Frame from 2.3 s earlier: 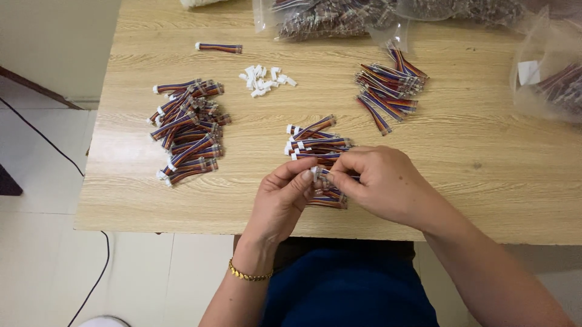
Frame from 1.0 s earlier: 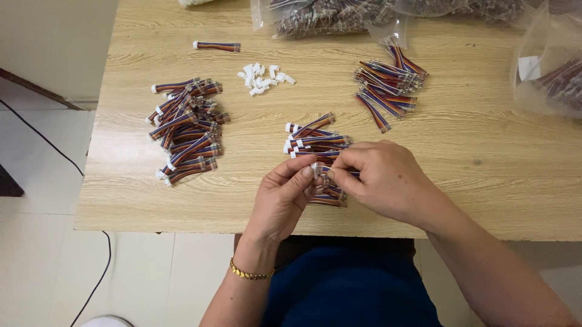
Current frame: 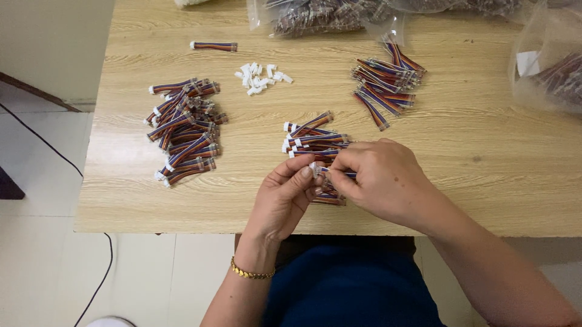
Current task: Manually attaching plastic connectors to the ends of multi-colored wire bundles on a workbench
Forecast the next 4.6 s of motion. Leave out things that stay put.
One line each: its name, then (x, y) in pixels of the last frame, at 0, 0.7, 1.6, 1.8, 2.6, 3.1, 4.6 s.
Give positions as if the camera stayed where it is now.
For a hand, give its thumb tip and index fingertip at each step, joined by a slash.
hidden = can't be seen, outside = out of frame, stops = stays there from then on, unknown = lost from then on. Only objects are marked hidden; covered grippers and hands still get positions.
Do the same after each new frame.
multi-colored wire bundle: (340, 173) (340, 173) (340, 173) (341, 178) (357, 188) stops
white plastic connector: (314, 169) (314, 167) (314, 168) (315, 173) (329, 181) (326, 183) (326, 186)
left hand: (309, 170)/(314, 156) (309, 170)/(313, 157) (309, 169)/(313, 157) (310, 174)/(313, 160) (326, 184)/(327, 170) (324, 184)/(326, 171) (321, 188)/(325, 174)
right hand: (332, 172)/(343, 178) (332, 174)/(344, 178) (329, 174)/(338, 177) (329, 178)/(340, 183) (346, 187)/(350, 191) stops

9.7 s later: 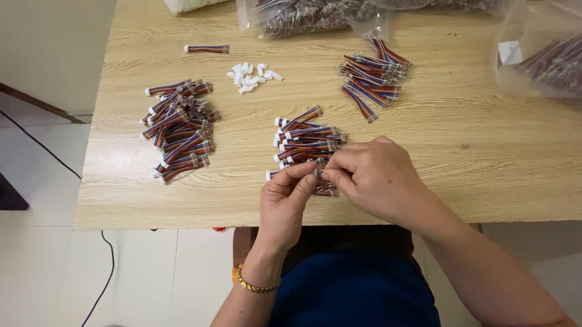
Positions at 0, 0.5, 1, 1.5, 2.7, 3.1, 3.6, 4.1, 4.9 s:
multi-colored wire bundle: (340, 173) (325, 171) (327, 173) (324, 169) (340, 172) (329, 173) (326, 174) (325, 175) (322, 143)
white plastic connector: (317, 172) (314, 170) (318, 172) (315, 169) (317, 171) (318, 172) (315, 174) (316, 175) (290, 133)
left hand: (311, 176)/(311, 163) (312, 174)/(311, 161) (317, 176)/(317, 164) (314, 171)/(315, 161) (316, 174)/(317, 164) (318, 178)/(319, 166) (315, 178)/(316, 168) (316, 178)/(318, 168) (273, 150)/(287, 144)
right hand: (329, 173)/(337, 178) (324, 172)/(336, 175) (328, 173)/(339, 173) (325, 170)/(336, 173) (327, 176)/(335, 178) (332, 174)/(340, 179) (325, 175)/(336, 182) (324, 176)/(335, 181) (339, 153)/(338, 154)

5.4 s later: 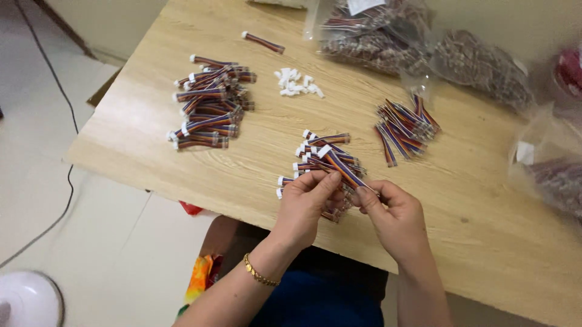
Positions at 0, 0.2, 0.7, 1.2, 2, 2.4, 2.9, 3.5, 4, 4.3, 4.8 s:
multi-colored wire bundle: (346, 173) (350, 169) (353, 176) (359, 183) (358, 191) (360, 192) (353, 197) (348, 201) (348, 201) (347, 207) (347, 210)
white plastic connector: (324, 151) (329, 149) (337, 160) (348, 170) (348, 175) (350, 176) (344, 185) (340, 190) (331, 192) (330, 201) (333, 206)
left hand: (337, 176)/(338, 182) (333, 171)/(334, 177) (329, 175)/(330, 176) (349, 191)/(349, 185) (334, 188)/(338, 189) (331, 186)/(338, 188) (334, 194)/(335, 195) (343, 191)/(345, 183) (326, 190)/(330, 189) (327, 201)/(332, 196) (328, 204)/(334, 199)
right hand: (359, 190)/(356, 189) (364, 188)/(361, 189) (362, 191)/(369, 173) (351, 192)/(349, 193) (345, 197)/(344, 197) (345, 195)/(344, 199) (343, 203)/(344, 205) (339, 216)/(341, 217) (344, 218)/(343, 223) (348, 215)/(351, 225) (350, 218)/(354, 229)

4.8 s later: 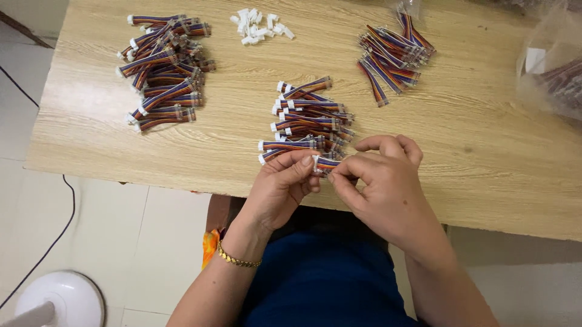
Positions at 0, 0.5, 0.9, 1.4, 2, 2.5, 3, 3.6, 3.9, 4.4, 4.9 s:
right hand: (333, 175)/(340, 185) (333, 177)/(342, 186) (337, 175)/(346, 185) (335, 170)/(348, 183) (331, 168)/(340, 181) (333, 168)/(342, 180) (333, 168)/(345, 182) (335, 164)/(345, 179) stops

